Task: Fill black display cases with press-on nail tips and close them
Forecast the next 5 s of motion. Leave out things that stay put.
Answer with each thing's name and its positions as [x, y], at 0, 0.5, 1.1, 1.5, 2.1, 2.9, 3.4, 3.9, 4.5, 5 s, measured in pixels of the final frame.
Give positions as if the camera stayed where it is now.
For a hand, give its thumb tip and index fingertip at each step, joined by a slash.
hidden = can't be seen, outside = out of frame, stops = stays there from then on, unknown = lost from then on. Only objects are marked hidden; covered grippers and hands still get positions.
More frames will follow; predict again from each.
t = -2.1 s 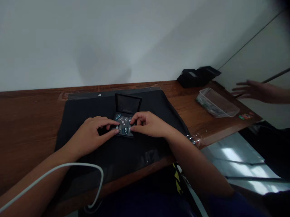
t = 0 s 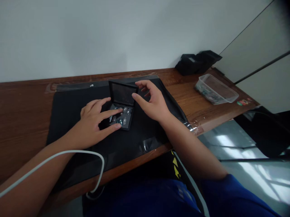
left hand: [119, 123]/[120, 111] [120, 121]/[119, 108] [123, 116]/[122, 112] [122, 117]/[119, 114] [121, 115]/[117, 103] [112, 122]/[113, 111] [115, 123]/[115, 118] [114, 125]/[114, 118] [112, 122]/[110, 116] [111, 121]/[110, 112]
right hand: [132, 95]/[134, 87] [141, 90]/[143, 77] [134, 94]/[134, 90] [134, 95]/[134, 93] [124, 118]/[121, 120] [133, 116]/[122, 115] [131, 116]/[121, 117] [131, 117]/[122, 119] [128, 110]/[122, 108] [124, 112]/[121, 113]

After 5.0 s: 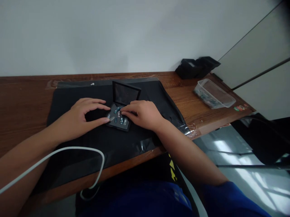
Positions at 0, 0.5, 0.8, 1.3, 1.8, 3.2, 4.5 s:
left hand: [110, 120]/[109, 111] [109, 120]/[109, 114] [110, 122]/[112, 112] [108, 121]/[109, 108] [108, 123]/[112, 108] [117, 121]/[117, 119] [115, 121]/[117, 121]
right hand: [123, 112]/[120, 112] [127, 111]/[126, 111] [132, 110]/[126, 112] [137, 112]/[132, 111] [135, 112]/[132, 111] [128, 116]/[117, 118] [122, 115]/[119, 115]

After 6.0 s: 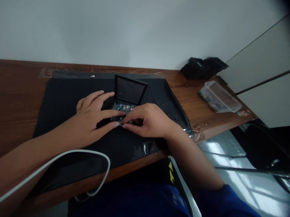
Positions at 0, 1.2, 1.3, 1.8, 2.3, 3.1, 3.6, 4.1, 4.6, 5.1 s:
left hand: [113, 120]/[121, 116] [110, 118]/[114, 108] [110, 118]/[113, 109] [110, 116]/[113, 110] [109, 114]/[109, 110] [112, 117]/[112, 114] [110, 116]/[107, 115] [111, 116]/[110, 117] stops
right hand: [124, 124]/[123, 127] [132, 122]/[128, 120] [132, 122]/[128, 120] [133, 123]/[129, 120] [131, 122]/[128, 120] [131, 122]/[129, 121] [133, 121]/[130, 120] [134, 122]/[134, 122] [140, 115]/[133, 115] [142, 111]/[132, 114]

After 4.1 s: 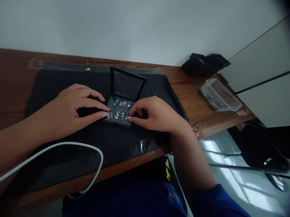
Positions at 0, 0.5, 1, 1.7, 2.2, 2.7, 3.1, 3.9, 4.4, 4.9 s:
left hand: [106, 112]/[106, 113] [107, 114]/[107, 112] [107, 114]/[108, 112] [108, 116]/[110, 110] [109, 115]/[111, 111] [109, 117]/[111, 117] [109, 117]/[110, 120] [109, 116]/[112, 107] [107, 114]/[105, 112] [106, 113]/[105, 111]
right hand: [132, 119]/[132, 119] [138, 112]/[130, 112] [139, 108]/[129, 111] [133, 110]/[127, 101] [133, 109]/[125, 100] [126, 109]/[120, 104] [116, 118]/[114, 115] [129, 114]/[119, 119] [128, 115]/[124, 112] [126, 118]/[125, 112]

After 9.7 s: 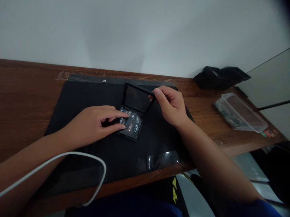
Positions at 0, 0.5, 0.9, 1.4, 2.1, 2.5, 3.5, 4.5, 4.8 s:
black hinged display case with nail tips: [134, 112] [136, 112] [135, 113] [131, 115] [126, 124] [125, 123] [126, 127] [123, 123] [123, 122]
left hand: [125, 124]/[127, 118] [125, 125]/[127, 121] [121, 126]/[123, 119] [114, 132]/[115, 96] [111, 141]/[116, 103] [116, 142]/[118, 107] [115, 124]/[118, 109] [109, 126]/[117, 106] [110, 132]/[117, 104]
right hand: [154, 88]/[151, 102] [155, 88]/[152, 102] [154, 90]/[153, 104] [149, 93]/[148, 103] [142, 115]/[147, 118] [133, 142]/[141, 140] [137, 128]/[145, 129] [137, 133]/[141, 132] [136, 134]/[140, 136]

